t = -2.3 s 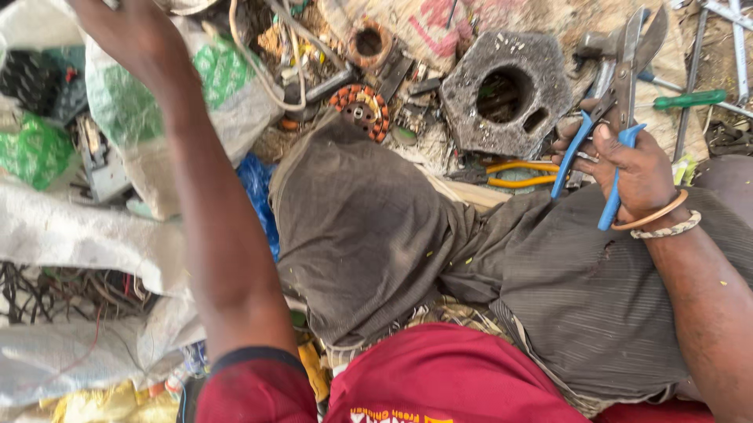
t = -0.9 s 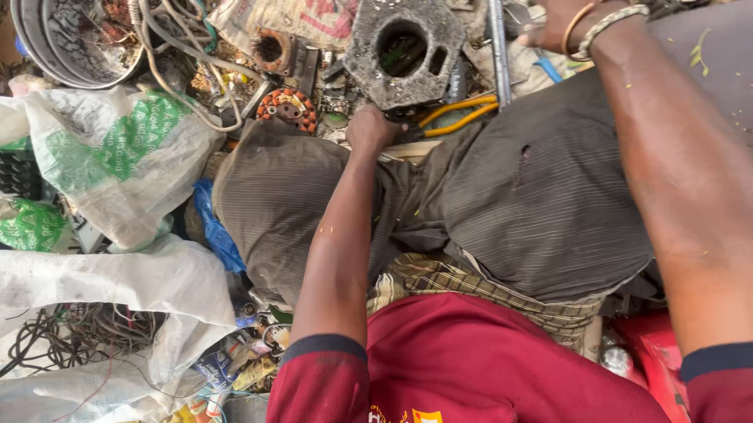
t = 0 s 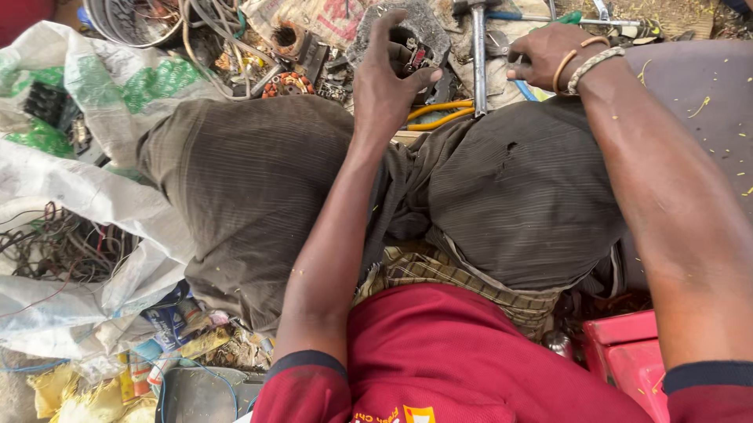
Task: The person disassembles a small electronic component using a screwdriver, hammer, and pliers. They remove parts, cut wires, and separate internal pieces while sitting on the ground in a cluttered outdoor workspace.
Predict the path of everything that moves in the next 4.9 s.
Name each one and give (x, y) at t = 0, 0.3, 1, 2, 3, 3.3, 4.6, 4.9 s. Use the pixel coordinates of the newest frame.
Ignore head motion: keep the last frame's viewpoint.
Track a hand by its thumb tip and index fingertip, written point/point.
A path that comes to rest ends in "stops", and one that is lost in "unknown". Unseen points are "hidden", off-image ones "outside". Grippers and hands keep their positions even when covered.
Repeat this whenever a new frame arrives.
blue-handled metal snips: (519, 73) (521, 69) (523, 50) (523, 50) (523, 50) hidden hidden hidden
steel hammer: (479, 41) (479, 41) (487, 44) (475, 21) outside (472, 20) (462, 21) (488, 2)
small electronic switch component: (418, 56) (404, 61) (419, 29) (425, 19) stops
left hand: (433, 72)/(405, 31) (418, 67)/(403, 51) (411, 33)/(414, 23) (420, 26)/(418, 18) (421, 27)/(419, 23) (421, 26)/(418, 23) (420, 29)/(416, 32) (421, 31)/(417, 37)
right hand: (505, 74)/(513, 52) (506, 59)/(514, 41) (472, 73)/(499, 50) (470, 15)/outside outside (462, 15)/outside (454, 12)/outside (467, 9)/outside

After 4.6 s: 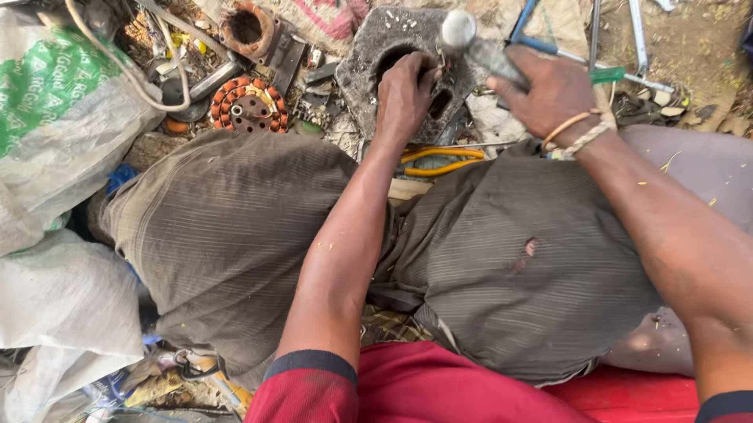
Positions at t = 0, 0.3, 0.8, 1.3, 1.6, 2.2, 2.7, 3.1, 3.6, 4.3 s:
steel hammer: (482, 49) (517, 33) (504, 52) (490, 54) (513, 41) (500, 42) (498, 48) (493, 43) (494, 46) (503, 48)
right hand: (493, 80)/(510, 52) (511, 81)/(528, 49) (502, 81)/(521, 50) (495, 83)/(519, 52) (506, 83)/(525, 53) (502, 80)/(521, 51) (507, 78)/(526, 47) (495, 79)/(515, 50) (508, 77)/(523, 46) (507, 81)/(525, 51)

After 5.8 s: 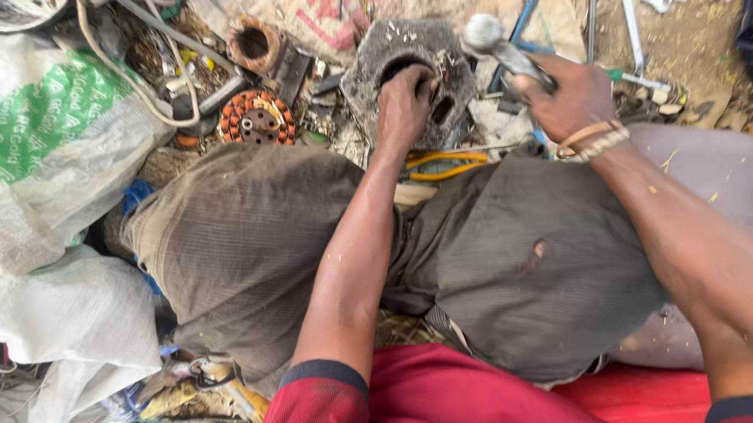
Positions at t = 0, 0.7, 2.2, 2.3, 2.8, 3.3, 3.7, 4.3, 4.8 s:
steel hammer: (504, 52) (526, 13) hidden hidden hidden (535, 74) stops
small electronic switch component: (440, 71) (439, 65) (501, 134) (499, 124) (490, 129) (462, 148) (448, 123) (443, 117) (451, 113)
left hand: (433, 76)/(430, 67) (440, 77)/(425, 70) (161, 249)/(157, 214) (187, 250)/(185, 222) (102, 367)/(102, 343) (463, 176)/(442, 133) (448, 158)/(434, 131) (438, 135)/(430, 131) (443, 131)/(445, 116)
right hand: (515, 79)/(529, 51) (533, 44)/(541, 27) (523, 133)/(519, 119) (530, 122)/(529, 109) (523, 126)/(529, 110) (486, 151)/(495, 130) (453, 118)/(456, 107) (475, 99)/(473, 80) (448, 138)/(453, 112)

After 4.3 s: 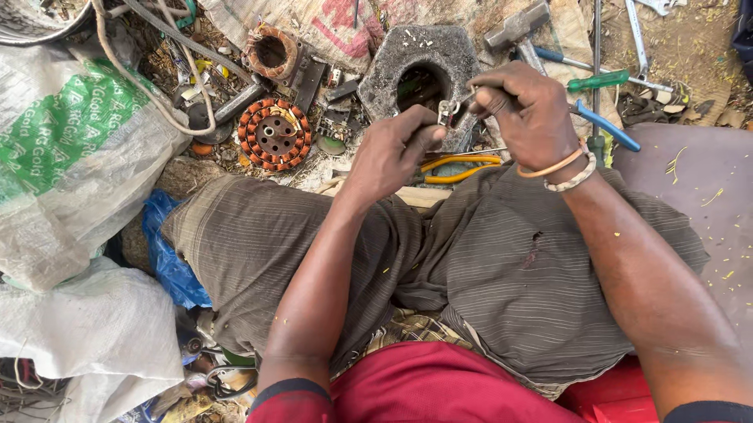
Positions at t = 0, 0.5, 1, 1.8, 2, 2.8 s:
small electronic switch component: (448, 113) (456, 110) (390, 77) (347, 100) (397, 127) (405, 106)
yellow-handled pliers: (449, 169) (449, 169) (449, 169) (499, 157) (491, 165) (445, 178)
left hand: (444, 130)/(436, 127) (448, 127)/(450, 113) (394, 97)/(392, 88) (344, 124)/(339, 101) (377, 141)/(377, 117) (369, 127)/(386, 109)
right hand: (478, 93)/(475, 76) (453, 133)/(457, 110) (494, 128)/(495, 125) (519, 198)/(492, 148) (496, 225)/(460, 144) (473, 252)/(427, 183)

